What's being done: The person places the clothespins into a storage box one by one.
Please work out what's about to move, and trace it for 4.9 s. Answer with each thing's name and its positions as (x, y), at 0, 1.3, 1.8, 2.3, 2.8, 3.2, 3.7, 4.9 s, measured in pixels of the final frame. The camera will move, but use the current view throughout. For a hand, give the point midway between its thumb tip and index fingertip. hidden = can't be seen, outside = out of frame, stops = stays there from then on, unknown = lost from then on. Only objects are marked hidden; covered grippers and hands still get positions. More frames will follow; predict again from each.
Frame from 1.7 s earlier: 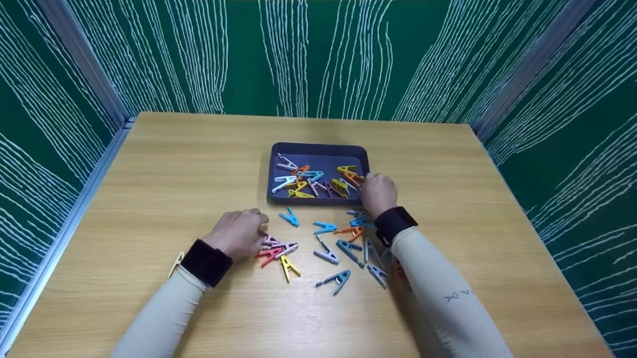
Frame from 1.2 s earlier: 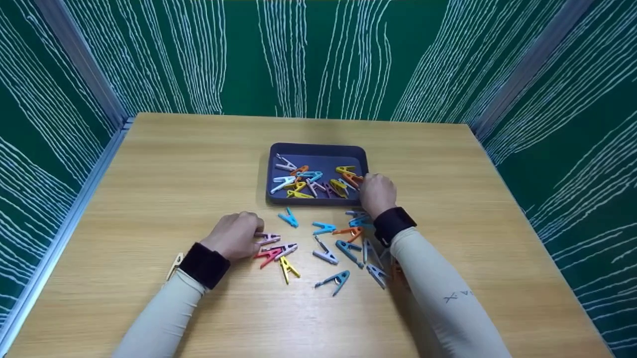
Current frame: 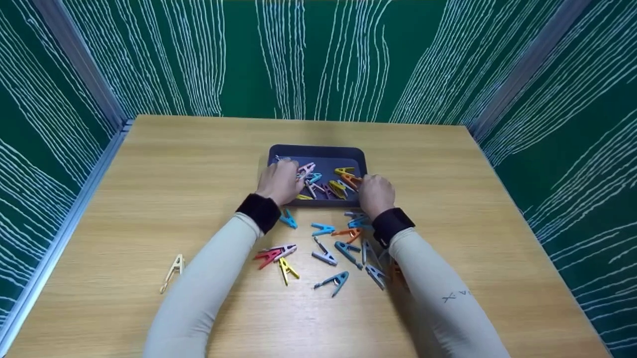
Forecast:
left hand: (312, 177) (280, 177) stops
right hand: (376, 183) (378, 183) (377, 184) (378, 185) (381, 188) (383, 186) (396, 208) (400, 251)

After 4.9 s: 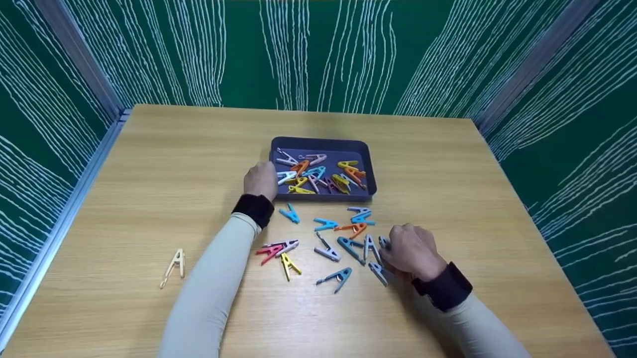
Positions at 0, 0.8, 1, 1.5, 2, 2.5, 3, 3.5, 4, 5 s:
light blue clothespin: (384, 244) (364, 191) (358, 176) (347, 165) (336, 160) stops
pale pink clothespin: (412, 267) (412, 267) (412, 267) (412, 267) (412, 267) (412, 267) (412, 267) (412, 262) (407, 252) (364, 189)
right hand: (404, 247) (381, 193) (374, 181) (363, 168) (366, 178) (384, 194) (415, 229) (425, 255) (425, 250) (382, 195)

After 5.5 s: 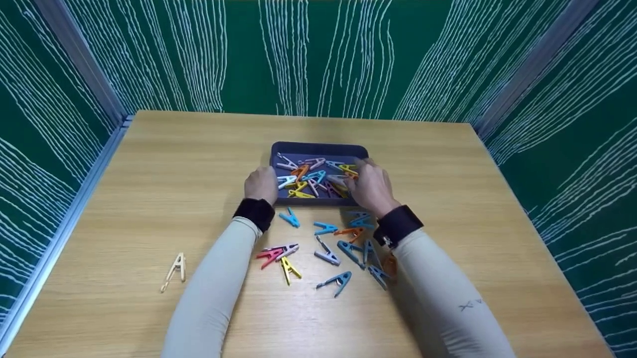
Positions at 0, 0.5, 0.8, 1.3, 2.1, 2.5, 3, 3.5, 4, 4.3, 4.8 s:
orange clothespin: (390, 265) (390, 265) (390, 265) (390, 265) (386, 253) (386, 254) (372, 207) (349, 173) (337, 177) stops
right hand: (363, 168) (365, 176) (369, 184) (391, 230) (406, 260) (408, 261) (385, 212) (364, 178) (366, 179) (370, 194) (378, 230)

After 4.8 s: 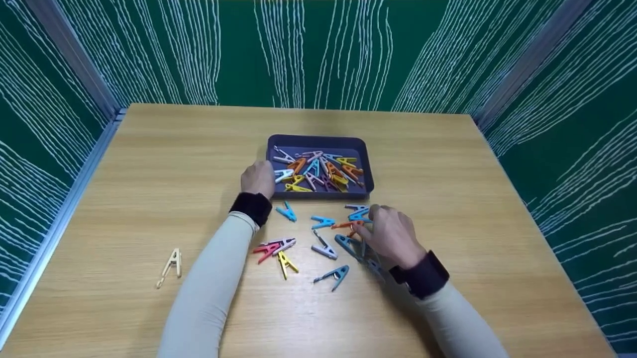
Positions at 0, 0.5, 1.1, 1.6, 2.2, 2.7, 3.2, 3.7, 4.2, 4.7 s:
pale gray-blue clothespin: (365, 249) (366, 241) (368, 239) (361, 193) (352, 167) (345, 168) stops
right hand: (376, 223) (382, 247) (388, 245) (378, 200) (369, 171) (365, 173) (369, 190) (379, 231) (388, 262) (399, 273)

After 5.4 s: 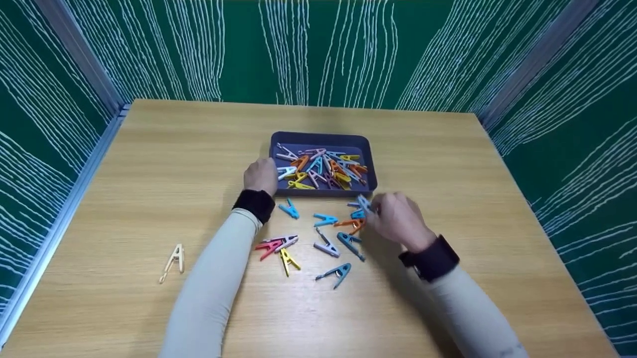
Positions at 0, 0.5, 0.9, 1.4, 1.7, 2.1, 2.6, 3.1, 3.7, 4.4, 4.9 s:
gray-blue clothespin: (364, 204) (356, 173) stops
red clothespin: (269, 248) (269, 248) (269, 248) (269, 248) (269, 248) (269, 248) (269, 248) (272, 244) (271, 234) (289, 164) (292, 164)
left hand: (284, 167) (283, 167) (283, 167) (284, 168) (283, 168) (283, 169) (276, 212) (274, 248) (271, 234) (296, 173) (301, 167)
right hand: (383, 213) (379, 180) (379, 165) (384, 174) stops

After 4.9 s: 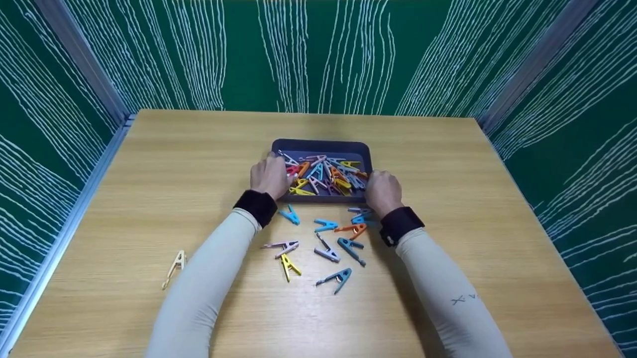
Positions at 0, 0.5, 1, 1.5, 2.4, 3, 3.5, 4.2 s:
cream clothespin: (176, 266) (176, 266) (176, 266) (176, 266) (205, 235) (211, 228) (232, 212) (292, 173)
left hand: (301, 173) (291, 182) (252, 210) (206, 249) (208, 245) (223, 235) (241, 217) (299, 177)

